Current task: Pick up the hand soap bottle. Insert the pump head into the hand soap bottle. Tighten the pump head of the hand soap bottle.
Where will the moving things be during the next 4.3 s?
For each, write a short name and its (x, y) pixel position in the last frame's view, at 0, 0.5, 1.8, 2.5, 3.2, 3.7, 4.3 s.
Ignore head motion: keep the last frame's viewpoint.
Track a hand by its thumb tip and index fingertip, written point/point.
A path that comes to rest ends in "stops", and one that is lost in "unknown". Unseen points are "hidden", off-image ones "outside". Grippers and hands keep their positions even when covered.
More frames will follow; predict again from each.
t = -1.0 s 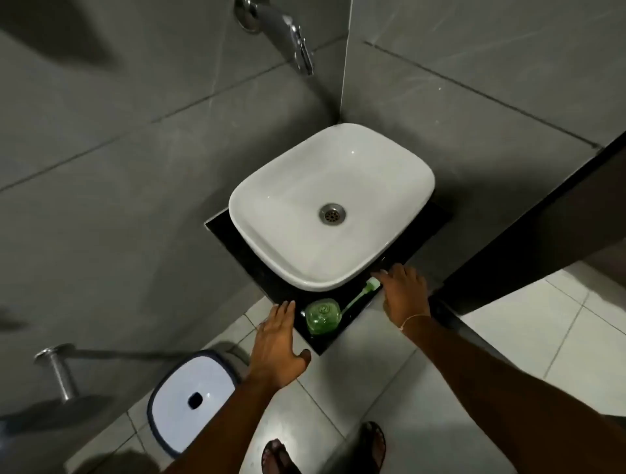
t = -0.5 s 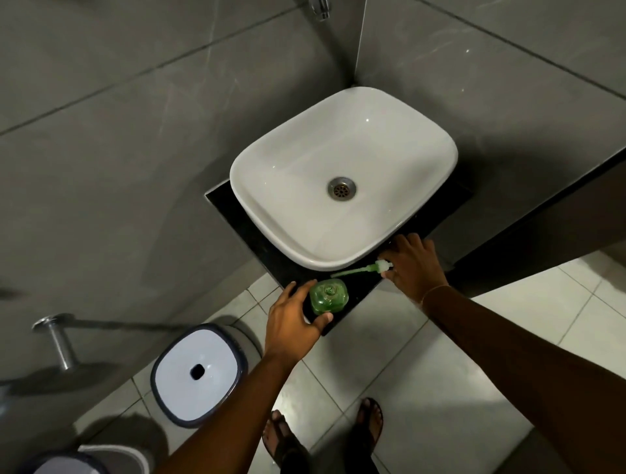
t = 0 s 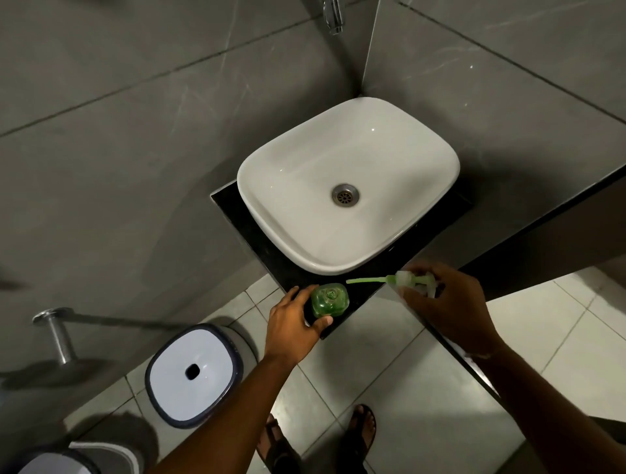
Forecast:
white pump head with green tube: (404, 281) (379, 287) (338, 297) (335, 297) (333, 295) stops
right hand: (399, 292)/(405, 275) (370, 298)/(375, 277) (330, 307)/(326, 291) (334, 308)/(330, 281) (334, 303)/(328, 281) (324, 309)/(331, 280) (324, 303)/(339, 287)

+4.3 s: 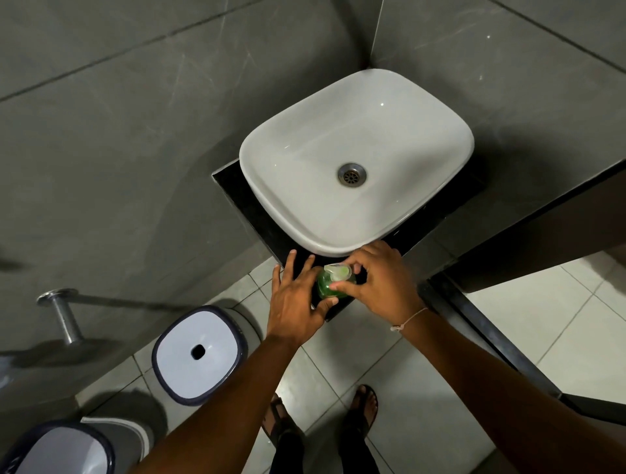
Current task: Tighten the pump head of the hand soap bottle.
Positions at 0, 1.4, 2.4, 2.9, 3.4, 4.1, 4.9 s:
right hand: (330, 284)/(345, 269) (330, 289)/(343, 262) (334, 287)/(334, 263) (334, 291)/(336, 265) (331, 289)/(338, 264) (330, 288)/(338, 264) (337, 273)/(341, 252)

